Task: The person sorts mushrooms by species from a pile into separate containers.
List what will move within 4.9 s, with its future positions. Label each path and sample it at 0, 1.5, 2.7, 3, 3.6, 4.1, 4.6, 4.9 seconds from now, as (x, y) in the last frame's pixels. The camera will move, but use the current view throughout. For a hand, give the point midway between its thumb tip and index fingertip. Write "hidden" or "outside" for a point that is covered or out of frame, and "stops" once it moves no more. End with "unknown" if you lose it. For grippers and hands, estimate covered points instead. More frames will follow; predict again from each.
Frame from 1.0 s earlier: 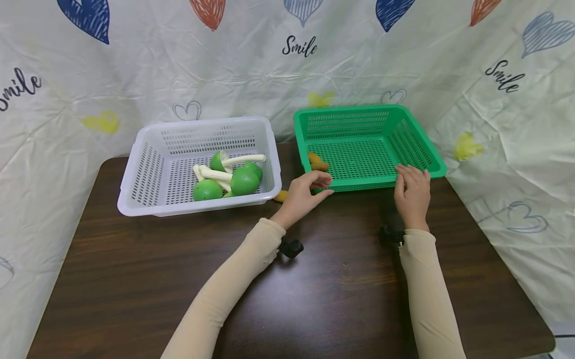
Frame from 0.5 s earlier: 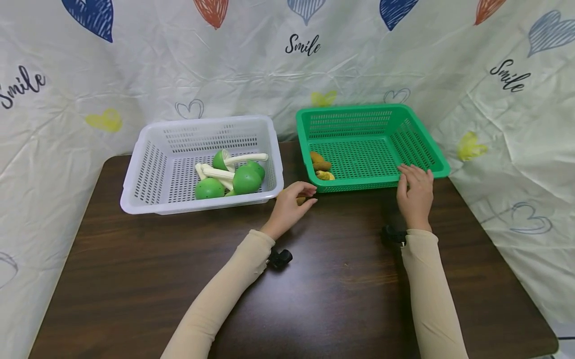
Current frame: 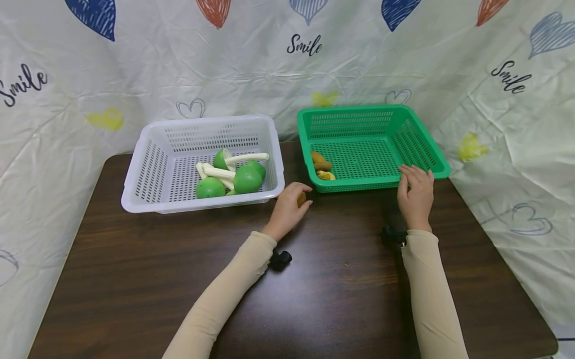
orange-brown mushroom: (301, 199) (303, 207) (313, 204) (318, 201) (327, 199) (328, 192) (330, 186) (331, 182)
left hand: (319, 195) (316, 211) (325, 204) (330, 200) (338, 198) (340, 190) (342, 186) (343, 182)

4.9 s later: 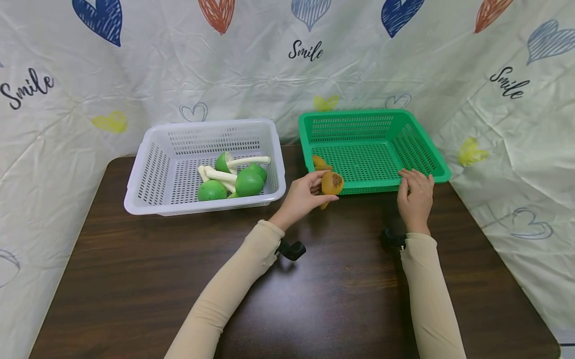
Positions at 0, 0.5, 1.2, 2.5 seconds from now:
orange-brown mushroom: (332, 184) (331, 180) (334, 169) (344, 178)
left hand: (344, 185) (342, 181) (344, 167) unknown

